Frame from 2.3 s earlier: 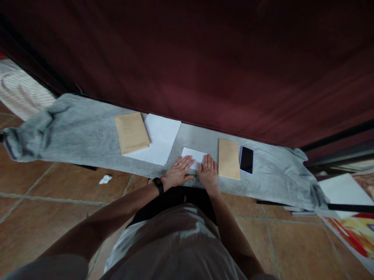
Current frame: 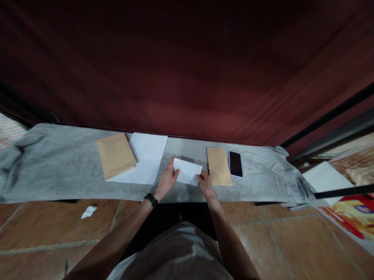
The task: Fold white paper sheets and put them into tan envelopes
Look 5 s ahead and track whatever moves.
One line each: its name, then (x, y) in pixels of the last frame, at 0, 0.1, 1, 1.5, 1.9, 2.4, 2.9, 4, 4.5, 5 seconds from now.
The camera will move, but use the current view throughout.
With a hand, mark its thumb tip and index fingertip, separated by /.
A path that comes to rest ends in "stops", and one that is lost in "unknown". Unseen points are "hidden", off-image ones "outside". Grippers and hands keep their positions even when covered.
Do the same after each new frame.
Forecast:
folded white paper sheet: (187, 172) (185, 173) (174, 168) (181, 177) (180, 178) (180, 177) (186, 175) stops
tan envelope: (116, 154) (116, 154) (116, 154) (115, 153) (114, 153) (139, 155) (168, 158) (172, 175) stops
right hand: (195, 174)/(195, 176) (195, 175)/(195, 176) (181, 171)/(180, 167) (193, 175)/(192, 173) (192, 176)/(192, 173) (192, 175)/(200, 165) (185, 177)/(184, 174) (192, 179)/(190, 176) (193, 178)/(192, 174) (198, 175)/(198, 171)

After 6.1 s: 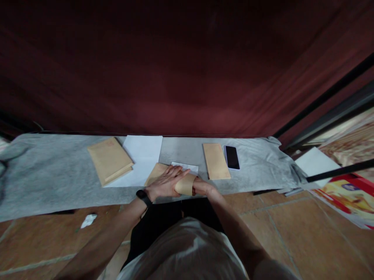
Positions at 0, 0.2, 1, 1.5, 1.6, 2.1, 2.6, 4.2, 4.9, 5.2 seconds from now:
folded white paper sheet: (185, 170) (185, 170) (186, 172) (186, 172) (185, 173) (201, 164) (195, 176) (199, 170) hidden hidden
tan envelope: (170, 179) (170, 177) (162, 178) (157, 178) (157, 178) (156, 176) (155, 176) (174, 173) (175, 163) (176, 164)
left hand: (179, 193)/(189, 171) (178, 189)/(188, 168) (172, 189)/(176, 165) (169, 188)/(169, 164) (169, 187)/(169, 163) (169, 186)/(167, 162) (170, 185)/(167, 161) (182, 186)/(186, 162) (185, 179)/(182, 179) (186, 179)/(184, 177)

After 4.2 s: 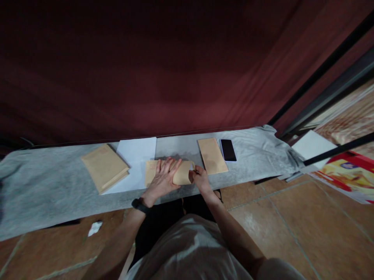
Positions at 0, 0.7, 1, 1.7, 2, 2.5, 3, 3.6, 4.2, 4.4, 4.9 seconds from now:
tan envelope: (169, 173) (170, 163) (171, 163) (176, 157) stops
left hand: (179, 184)/(180, 160) (181, 178)/(179, 178) (183, 177)/(181, 175) (177, 173)/(171, 170) (177, 175)/(171, 169) (169, 177)/(170, 167) (184, 181)/(184, 169) (181, 171)/(183, 164) (178, 150)/(177, 142) (179, 147)/(180, 140) (183, 155)/(186, 148)
right hand: (190, 172)/(189, 171) (189, 172)/(189, 169) (189, 171)/(189, 169) (188, 168)/(191, 170) (188, 170)/(188, 171) (191, 170)/(190, 166) (185, 176)/(183, 169) stops

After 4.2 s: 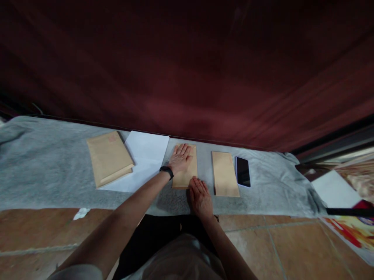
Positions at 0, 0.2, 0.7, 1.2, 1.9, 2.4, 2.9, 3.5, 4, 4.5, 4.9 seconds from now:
left hand: (190, 157)/(190, 148) (191, 154)/(194, 146) (195, 164)/(199, 157) (193, 184)/(198, 175) (184, 197)/(188, 188) (179, 191)/(184, 187) (180, 189)/(183, 184) (180, 195)/(187, 187) (181, 202)/(185, 187) (190, 203)/(193, 187) (191, 191)/(194, 179)
right hand: (192, 191)/(190, 180) (192, 191)/(190, 180) (193, 191)/(190, 182) (197, 190)/(192, 186) (187, 182)/(183, 175) (190, 179)/(186, 172) (194, 187)/(190, 186) (196, 186)/(192, 184) (189, 200)/(189, 187) (193, 200)/(191, 187) (194, 199)/(190, 188)

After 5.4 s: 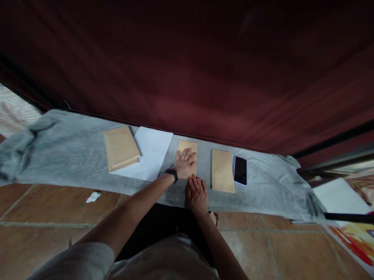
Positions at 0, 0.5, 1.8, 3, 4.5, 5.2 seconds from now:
left hand: (195, 163)/(195, 154) (194, 152)/(195, 145) (177, 175)/(174, 163) (176, 179)/(178, 170) (196, 160)/(200, 152) (193, 179)/(199, 172)

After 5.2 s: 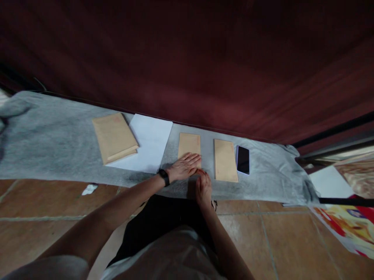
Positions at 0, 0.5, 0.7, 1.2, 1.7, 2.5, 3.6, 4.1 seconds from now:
tan envelope: (189, 152) (188, 154) (189, 154) (190, 154) (190, 154) (217, 147) (228, 160) (226, 161)
left hand: (196, 169)/(202, 162) (194, 189)/(198, 174) (193, 191)/(198, 176) (188, 192)/(193, 176) (179, 191)/(184, 176) (180, 191)/(185, 174) (179, 188)/(182, 173) (159, 172)/(154, 162)
right hand: (200, 179)/(196, 171) (200, 180)/(196, 172) (200, 180)/(197, 170) (189, 185)/(191, 172) (198, 178)/(199, 172) (222, 171)/(221, 176) (230, 176)/(229, 182) (228, 179)/(227, 183)

